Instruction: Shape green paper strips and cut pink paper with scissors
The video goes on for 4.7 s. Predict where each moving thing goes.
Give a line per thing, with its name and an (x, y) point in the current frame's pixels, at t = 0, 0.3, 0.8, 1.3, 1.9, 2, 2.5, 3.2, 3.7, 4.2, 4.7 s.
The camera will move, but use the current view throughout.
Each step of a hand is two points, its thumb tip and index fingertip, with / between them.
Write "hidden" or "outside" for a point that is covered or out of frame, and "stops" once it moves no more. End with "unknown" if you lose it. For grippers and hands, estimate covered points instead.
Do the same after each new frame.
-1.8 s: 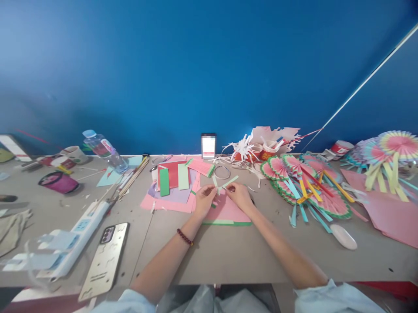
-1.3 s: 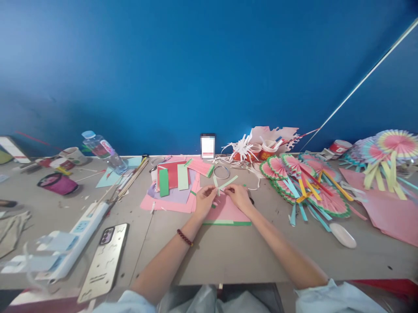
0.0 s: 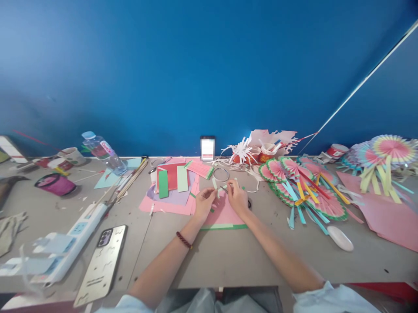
light green paper strip: (216, 186) (216, 187) (214, 188) (213, 188) (214, 188) (214, 189) (214, 189) (216, 189) (223, 192) (224, 188) (224, 188)
left hand: (219, 190)/(216, 192) (218, 190)/(215, 191) (215, 187)/(215, 189) (216, 188)/(217, 192) (216, 189)/(218, 195) (217, 189)/(218, 195) (217, 189)/(219, 196) (218, 192)/(217, 195) (224, 196)/(222, 202) (222, 193)/(219, 196) (221, 193)/(218, 195)

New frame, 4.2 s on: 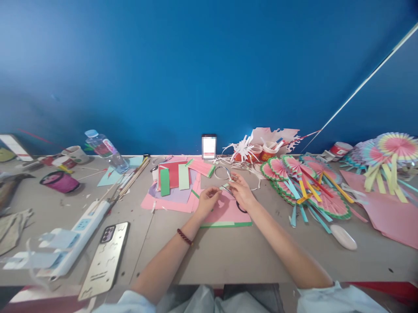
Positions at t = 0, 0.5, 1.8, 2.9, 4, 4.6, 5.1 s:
right hand: (229, 182)/(232, 174) (234, 182)/(234, 174) (223, 188)/(224, 177) (220, 189)/(223, 191) (220, 189)/(224, 192) (220, 190)/(222, 187) (220, 190)/(219, 188)

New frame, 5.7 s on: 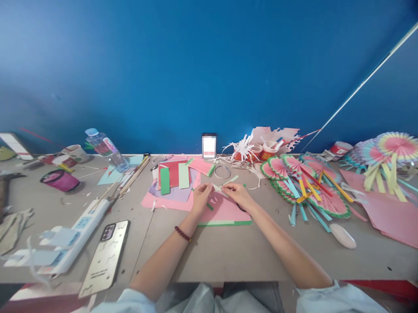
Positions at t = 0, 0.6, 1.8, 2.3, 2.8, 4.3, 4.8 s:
light green paper strip: (218, 189) (219, 188) (219, 186) (220, 187) (220, 189) (221, 184) (226, 193)
right hand: (221, 189)/(221, 192) (219, 190)/(218, 193) (221, 187)/(223, 189) (225, 182)/(223, 186) (222, 186)/(219, 188) (237, 173)/(238, 178) unknown

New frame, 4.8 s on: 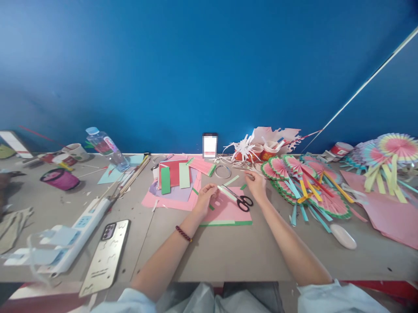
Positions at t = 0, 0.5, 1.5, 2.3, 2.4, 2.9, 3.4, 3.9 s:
light green paper strip: (227, 193) (231, 194) (232, 205) (234, 210) (234, 210) (235, 214) (239, 227) (239, 236)
left hand: (218, 187)/(216, 190) (222, 189)/(220, 191) (220, 189)/(222, 189) (226, 233)/(233, 231) (226, 233)/(233, 230) (234, 227)/(234, 232) (232, 232)/(233, 240) (232, 236)/(236, 239)

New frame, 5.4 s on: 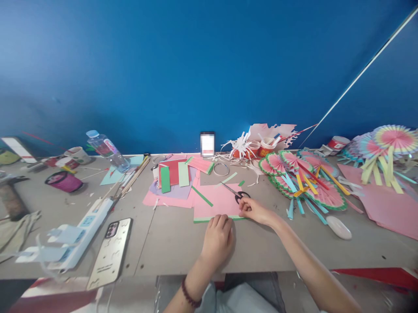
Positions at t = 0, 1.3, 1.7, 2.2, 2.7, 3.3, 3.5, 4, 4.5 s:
light green paper strip: (237, 217) (240, 216) (241, 217) (240, 217) (241, 217) (247, 216) (248, 216) (249, 215) (251, 211)
left hand: (226, 229)/(233, 225) (232, 230)/(235, 217) (232, 230)/(234, 217) (232, 230)/(234, 216) (231, 229)/(235, 217) (248, 233)/(246, 217) (249, 232)/(248, 216) (246, 225)/(247, 220) (245, 214)/(246, 214)
right hand: (238, 216)/(242, 210) (242, 216)/(246, 211) (247, 214)/(248, 211) (247, 215)/(248, 211) (247, 214)/(248, 210) (248, 213)/(248, 210) (249, 213)/(250, 211) (250, 214)/(251, 211) (249, 208)/(252, 207)

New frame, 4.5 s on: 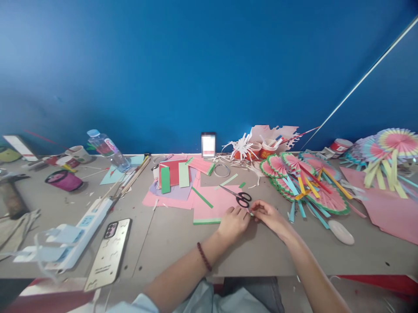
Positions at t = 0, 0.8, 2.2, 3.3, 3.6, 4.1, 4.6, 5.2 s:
black-handled scissors: (238, 197) (240, 197) (258, 210) (257, 211) (257, 211) (257, 212) (257, 212) (258, 209)
left hand: (246, 216)/(246, 217) (243, 211)/(245, 212) (238, 196)/(237, 202) (238, 199)/(237, 204) stops
right hand: (250, 211)/(252, 210) (244, 197)/(243, 198) (254, 215)/(255, 210) (254, 216)/(256, 213) (254, 215)/(256, 214) (253, 215)/(256, 215) (253, 216)/(257, 216) (254, 212)/(258, 213)

